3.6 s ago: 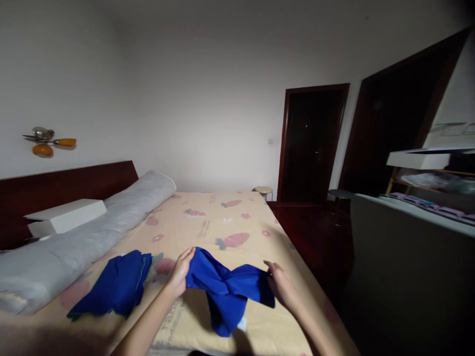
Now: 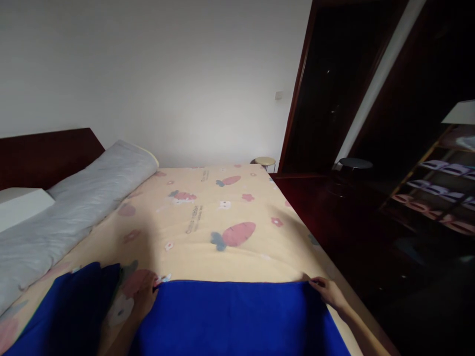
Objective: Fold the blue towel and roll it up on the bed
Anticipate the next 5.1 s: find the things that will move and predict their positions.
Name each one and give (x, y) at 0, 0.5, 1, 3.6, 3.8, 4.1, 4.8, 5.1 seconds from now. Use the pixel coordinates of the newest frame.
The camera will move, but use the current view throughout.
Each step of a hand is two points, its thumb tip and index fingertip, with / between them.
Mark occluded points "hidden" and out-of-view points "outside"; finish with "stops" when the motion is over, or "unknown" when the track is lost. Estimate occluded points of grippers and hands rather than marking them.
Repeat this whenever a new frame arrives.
blue towel: (234, 324) (233, 321) (233, 309) (229, 313) stops
right hand: (309, 280)/(309, 285) (308, 270)/(308, 275) (290, 268)/(285, 265) outside/(252, 331) outside/(342, 348) outside/(241, 331) (237, 347)/(232, 321) (289, 341)/(289, 316)

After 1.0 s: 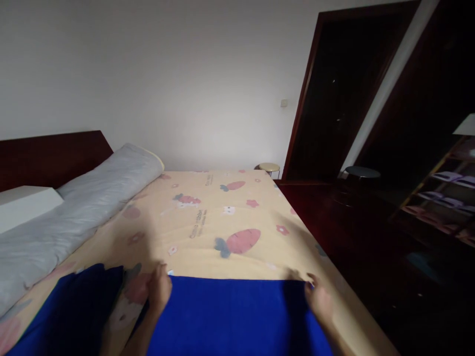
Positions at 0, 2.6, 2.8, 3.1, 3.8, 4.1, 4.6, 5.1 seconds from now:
left hand: (169, 277)/(173, 268) outside/(199, 342) outside outside/(206, 342) outside/(220, 332) outside/(168, 333) (223, 316)/(231, 295) (154, 292)/(152, 280)
right hand: (296, 280)/(291, 276) outside/(256, 346) outside outside/(245, 345) outside/(236, 333) outside/(296, 331) (234, 324)/(227, 302) (306, 305)/(306, 287)

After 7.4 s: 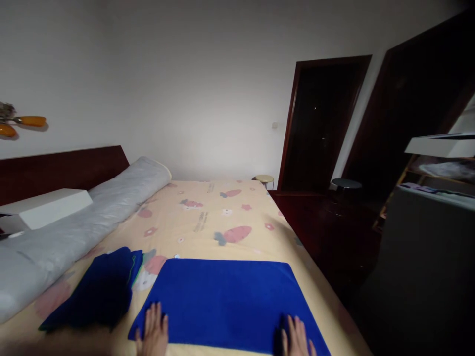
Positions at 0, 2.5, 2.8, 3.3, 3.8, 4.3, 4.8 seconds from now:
blue towel: (227, 299) (223, 296) (221, 288) (225, 252) (230, 254) (231, 233) (225, 263)
left hand: (165, 318)/(164, 297) (225, 258)/(228, 255) (209, 229)/(208, 230) (166, 216)/(164, 209) (145, 213)/(152, 204) (150, 206)/(149, 201) (144, 264)/(144, 256)

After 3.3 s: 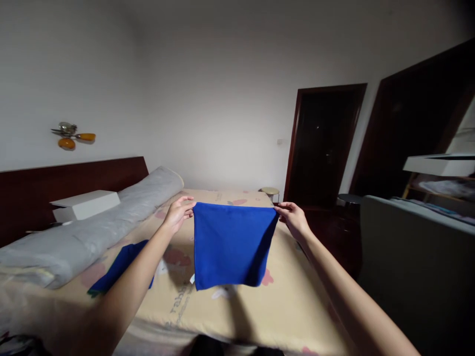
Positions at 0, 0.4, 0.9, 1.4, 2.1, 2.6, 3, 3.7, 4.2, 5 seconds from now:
blue towel: (232, 244) (236, 244) (237, 229) (231, 251) (226, 230) (231, 273) (230, 286) (231, 300) stops
left hand: (198, 203)/(194, 201) (190, 198)/(191, 195) (189, 197)/(187, 194) (186, 229)/(184, 227) (196, 218)/(194, 218) unknown
right hand: (274, 206)/(281, 207) (277, 190)/(276, 191) (275, 193)/(279, 191) (274, 226)/(280, 228) (256, 218)/(258, 221) (263, 294)/(264, 297) (263, 320)/(263, 322) (236, 311)/(236, 295) (231, 311)/(230, 294) (249, 276)/(251, 269)

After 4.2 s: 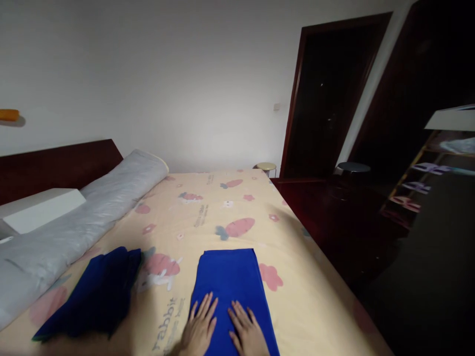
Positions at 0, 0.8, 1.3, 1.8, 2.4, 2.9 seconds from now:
blue towel: (231, 299) (231, 299) (230, 290) (231, 287) (231, 276) (231, 277)
left hand: (211, 318)/(217, 299) (204, 276)/(206, 264) (201, 262)/(204, 256) (204, 252)/(202, 256) (206, 253)/(208, 248) (212, 265)/(213, 252)
right hand: (233, 330)/(229, 306) (251, 277)/(252, 266) (254, 258)/(252, 254) unknown

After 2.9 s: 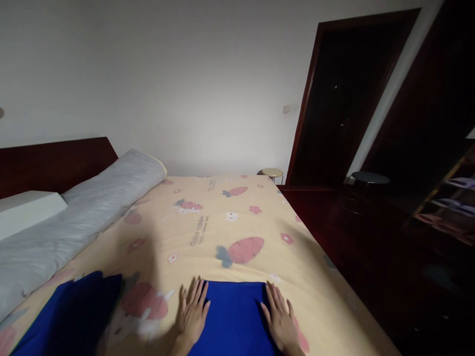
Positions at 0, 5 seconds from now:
left hand: (209, 304)/(211, 285) outside

